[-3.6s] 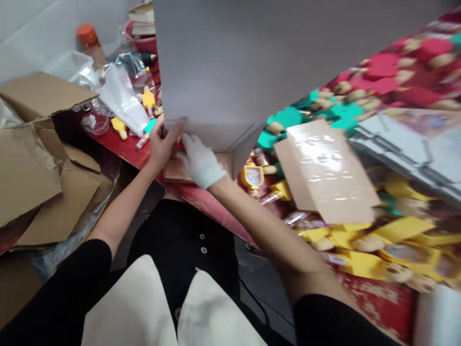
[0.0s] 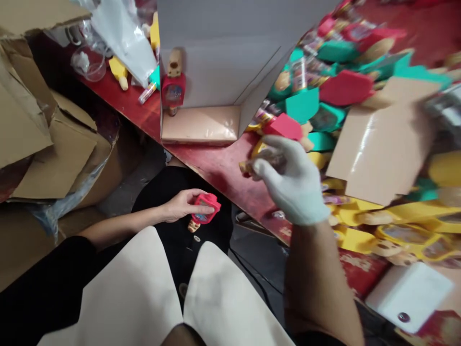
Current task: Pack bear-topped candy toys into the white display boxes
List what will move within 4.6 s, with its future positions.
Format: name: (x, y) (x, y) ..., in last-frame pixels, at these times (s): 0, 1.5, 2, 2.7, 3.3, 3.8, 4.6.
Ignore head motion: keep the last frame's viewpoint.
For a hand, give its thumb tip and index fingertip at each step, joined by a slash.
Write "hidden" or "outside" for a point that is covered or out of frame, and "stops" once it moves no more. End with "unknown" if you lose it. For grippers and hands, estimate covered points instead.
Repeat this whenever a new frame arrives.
red bear-topped candy toy: (205, 208) (198, 209) (213, 104) (177, 97) (172, 101) stops
red bear-topped candy toy: (285, 128) (285, 128) (285, 128) (285, 128) (301, 133) (250, 127) (167, 117)
clear candy tube: hidden (223, 224) (180, 123) hidden hidden hidden hidden
left hand: (215, 212)/(211, 199) (194, 221)/(192, 209) (149, 64)/(153, 65) (170, 56)/(174, 55) (216, 143)/(233, 124) (189, 161)/(187, 146) (167, 147)/(155, 123)

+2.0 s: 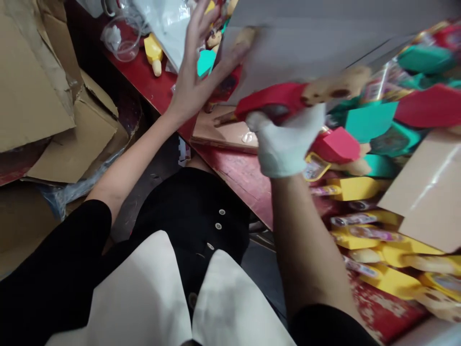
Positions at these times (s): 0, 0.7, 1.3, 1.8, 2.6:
red bear-topped candy toy: (274, 101) (227, 87) (218, 90) stops
red bear-topped candy toy: (337, 146) (337, 146) (378, 152) (316, 136) (217, 109)
left hand: (209, 38)/(207, 41) (242, 29)/(241, 29) (274, 149)/(305, 130) (222, 164)/(222, 146) (205, 146)/(196, 114)
right hand: (249, 113)/(264, 100) (317, 132)/(343, 106) (327, 157)/(350, 144) unknown

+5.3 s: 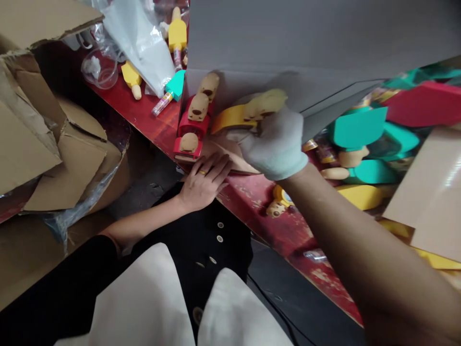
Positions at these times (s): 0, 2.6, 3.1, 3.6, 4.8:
yellow bear-topped candy toy: (236, 117) (227, 94) stops
yellow bear-topped candy toy: (282, 197) (337, 199) (255, 283) (237, 299) (265, 264)
clear candy tube: hidden (450, 262) (288, 295) hidden (228, 263)
left hand: (227, 183)/(231, 164) (305, 194)/(313, 171) (257, 287)/(239, 270) (247, 327)/(225, 295) (244, 247)/(241, 241)
right hand: (220, 131)/(229, 108) (421, 267)/(448, 252) (291, 303)/(281, 273) unknown

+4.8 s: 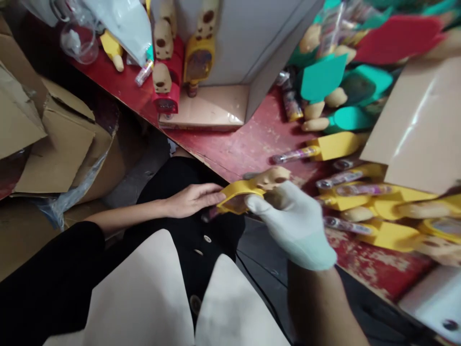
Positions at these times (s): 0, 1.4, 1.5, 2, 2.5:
yellow bear-topped candy toy: (238, 195) (195, 75) (192, 68) stops
yellow bear-topped candy toy: (337, 146) (337, 146) (337, 146) (317, 146) (317, 144)
left hand: (224, 195)/(225, 197) (193, 151)/(189, 145) (191, 149)/(190, 144) (225, 166)/(228, 160) (261, 181)/(267, 177)

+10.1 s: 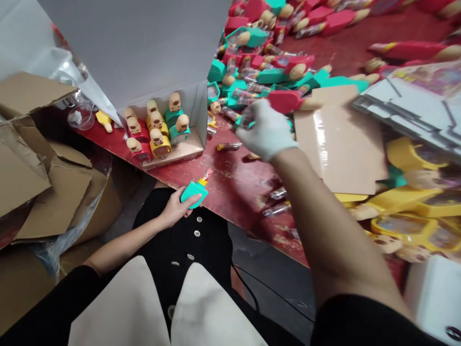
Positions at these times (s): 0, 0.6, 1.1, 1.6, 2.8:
green bear-topped candy toy: (194, 194) (196, 237) (196, 256) (189, 222) (192, 178)
clear candy tube: (233, 116) (228, 237) (226, 268) (209, 227) (210, 159)
left hand: (204, 195)/(197, 194) (209, 249)/(199, 242) (205, 274)/(190, 252) (198, 232)/(186, 214) (200, 179)/(196, 182)
right hand: (233, 136)/(237, 119) (231, 243)/(226, 230) (210, 265)/(224, 279) (204, 215)/(204, 210) (210, 187)/(202, 167)

